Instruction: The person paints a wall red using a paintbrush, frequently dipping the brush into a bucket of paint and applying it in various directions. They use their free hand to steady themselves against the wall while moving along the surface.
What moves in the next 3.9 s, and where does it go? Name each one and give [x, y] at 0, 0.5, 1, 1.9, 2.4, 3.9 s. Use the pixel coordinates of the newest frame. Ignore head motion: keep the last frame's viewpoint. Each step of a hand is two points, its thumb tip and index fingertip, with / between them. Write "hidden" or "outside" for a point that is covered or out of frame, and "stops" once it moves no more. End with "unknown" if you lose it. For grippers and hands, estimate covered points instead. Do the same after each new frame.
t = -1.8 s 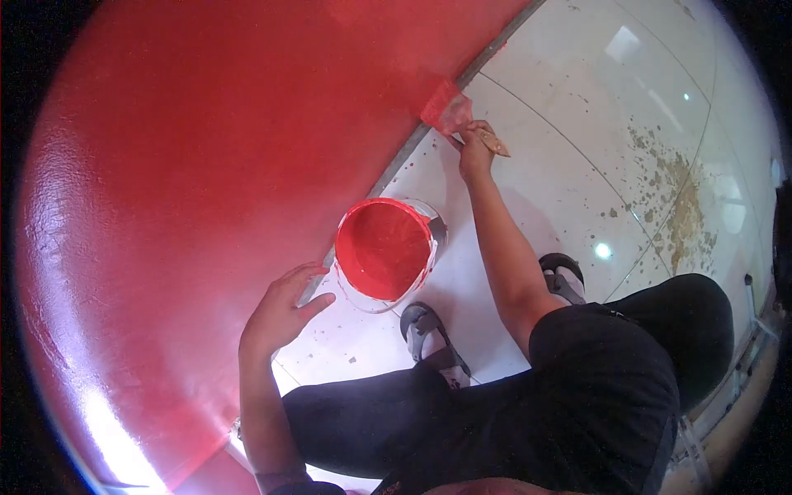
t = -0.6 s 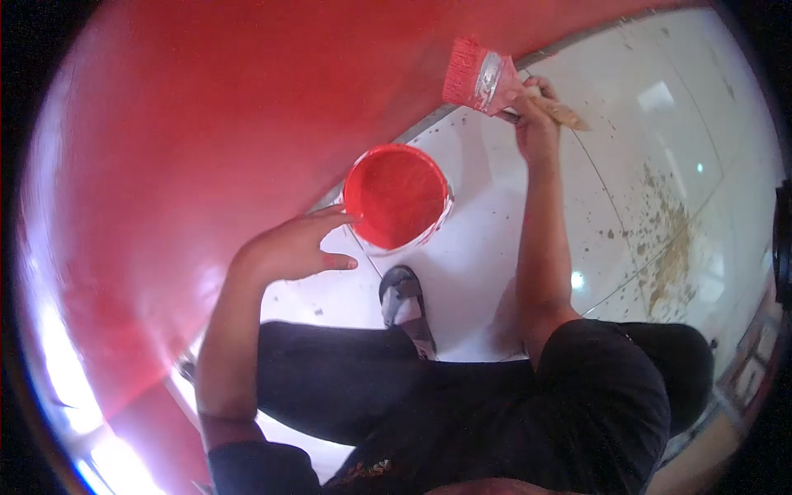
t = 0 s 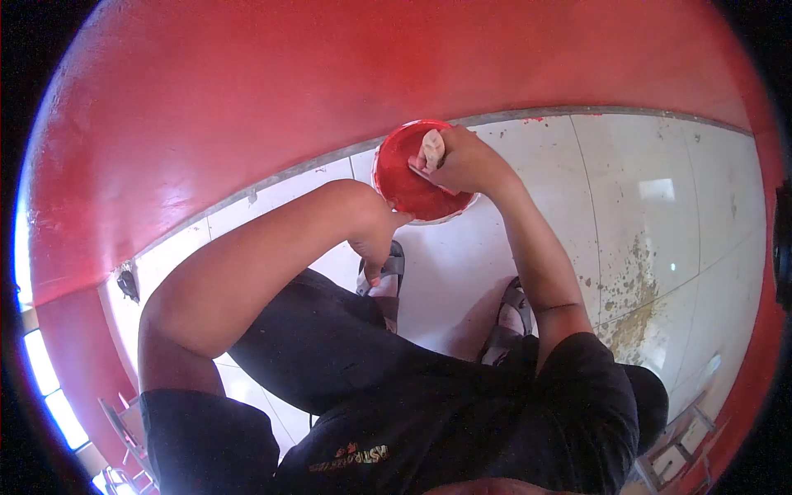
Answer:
wide paintbrush with wooden handle: [429, 167] [492, 152] [565, 85] [608, 138] [536, 153] [576, 117]
bucket of red paint with white handle: [426, 172] [426, 172] [426, 172] [428, 175] [395, 203] [394, 205]
left hand: [370, 286]/[404, 212] [380, 283]/[400, 213] [396, 295]/[408, 226] [397, 253]/[406, 207] [359, 253]/[365, 216] [354, 176]/[360, 170]
right hand: [416, 164]/[432, 163] [497, 160]/[494, 148] [565, 102]/[574, 111] [613, 151]/[614, 159] [538, 161]/[546, 170] [575, 127]/[582, 139]

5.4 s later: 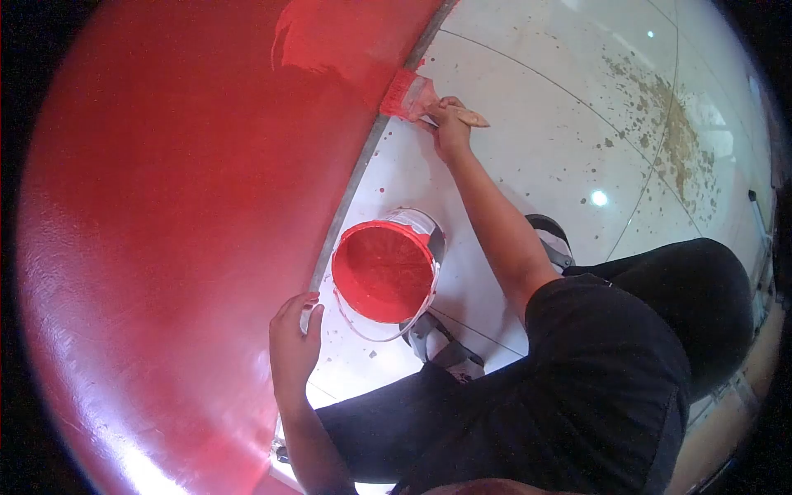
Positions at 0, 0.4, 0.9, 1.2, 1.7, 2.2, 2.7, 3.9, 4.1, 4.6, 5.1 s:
wide paintbrush with wooden handle: [424, 103] [348, 50] [390, 80] [411, 116] [345, 57] [413, 125] [356, 75] [322, 67] [346, 53] [400, 132] [329, 34]
left hand: [317, 307]/[314, 297] [313, 313]/[309, 301] [317, 322]/[312, 309] [326, 323]/[321, 310] [328, 322]/[323, 310] unknown
right hand: [428, 106]/[442, 105] [348, 59]/[360, 59] [395, 87]/[413, 82] [413, 123]/[427, 120] [355, 52]/[372, 34] [416, 129]/[423, 121] [362, 81]/[378, 68] [340, 67]/[356, 55] [362, 61]/[379, 50] [403, 137]/[408, 131] [348, 38]/[374, 33]

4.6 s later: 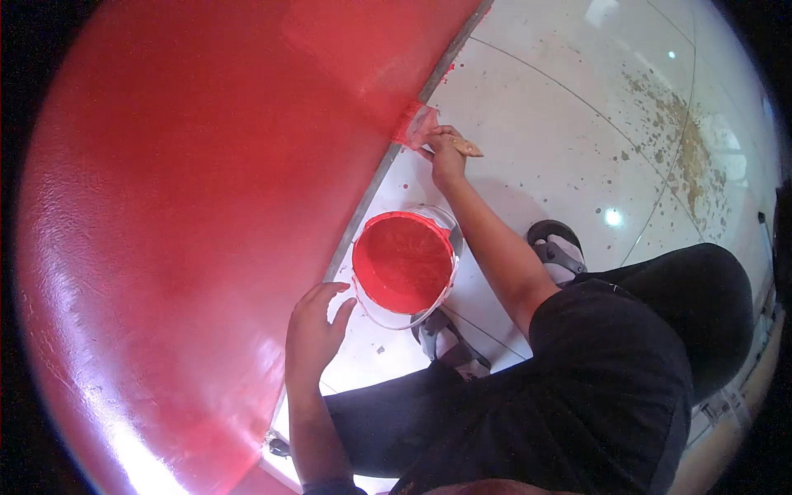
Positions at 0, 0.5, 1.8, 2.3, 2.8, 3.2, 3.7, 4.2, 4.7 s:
wide paintbrush with wooden handle: [428, 130] [380, 27] [481, 53] [452, 97] [462, 76] [502, 24] [455, 84] hidden [408, 61]
left hand: [350, 301]/[344, 288] [355, 301]/[346, 287] [355, 301]/[347, 288] [352, 307]/[344, 294] [357, 284]/[349, 270] [362, 274]/[356, 262] [353, 298]/[345, 285] [356, 352]/[346, 328] [393, 352]/[391, 321]
right hand: [431, 135]/[436, 130] [397, 33]/[421, 31] [478, 57]/[492, 55] [449, 101]/[457, 95] [464, 68]/[465, 66] [509, 25]/[511, 18] [465, 82]/[460, 78] unknown

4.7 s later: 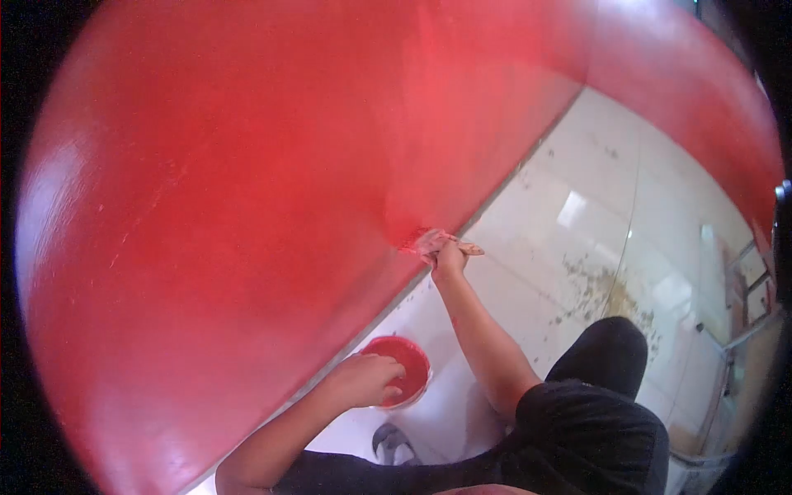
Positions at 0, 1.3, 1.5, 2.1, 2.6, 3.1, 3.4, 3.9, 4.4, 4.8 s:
wide paintbrush with wooden handle: [436, 244] [390, 42] [410, 253] [406, 170] [390, 317] [376, 371] [378, 368] [377, 367] [383, 357] [404, 346]
left hand: [397, 393]/[398, 377] [380, 400]/[385, 385] [376, 402]/[379, 387] [377, 401]/[380, 386] [342, 393]/[325, 390] [352, 397]/[332, 403] [352, 393]/[333, 400] [354, 398]/[333, 403] [356, 404]/[336, 404] [362, 410]/[358, 394]
right hand: [439, 224]/[438, 233] [397, 56]/[413, 51] [418, 250]/[419, 248] [414, 171]/[431, 165] [394, 304]/[390, 294] [375, 376]/[374, 371] [372, 373]/[383, 371] [378, 372]/[374, 368] [389, 359]/[383, 355] [415, 346]/[409, 341]

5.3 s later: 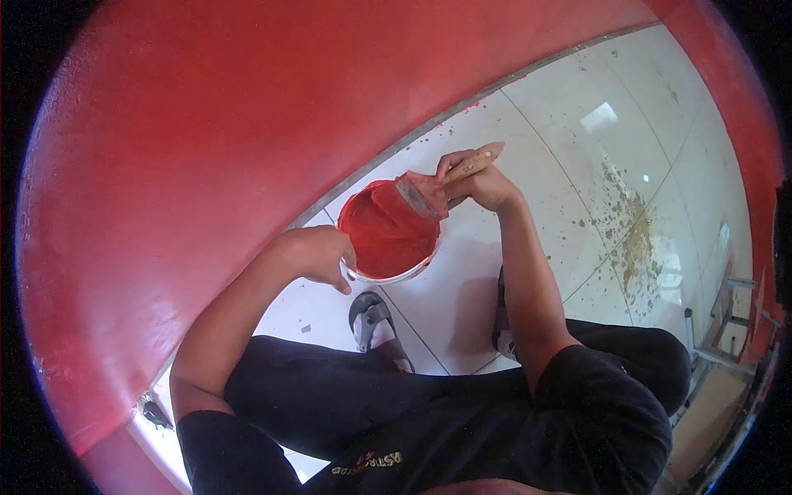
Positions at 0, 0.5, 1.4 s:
wide paintbrush with wooden handle: [431, 192] [450, 129] [423, 153]
bucket of red paint with white handle: [389, 231] [385, 231] [341, 260]
left hand: [344, 294]/[350, 271] [337, 267]/[336, 250] [301, 292]/[288, 289]
right hand: [446, 195]/[444, 185] [464, 138]/[481, 138] [422, 155]/[433, 158]

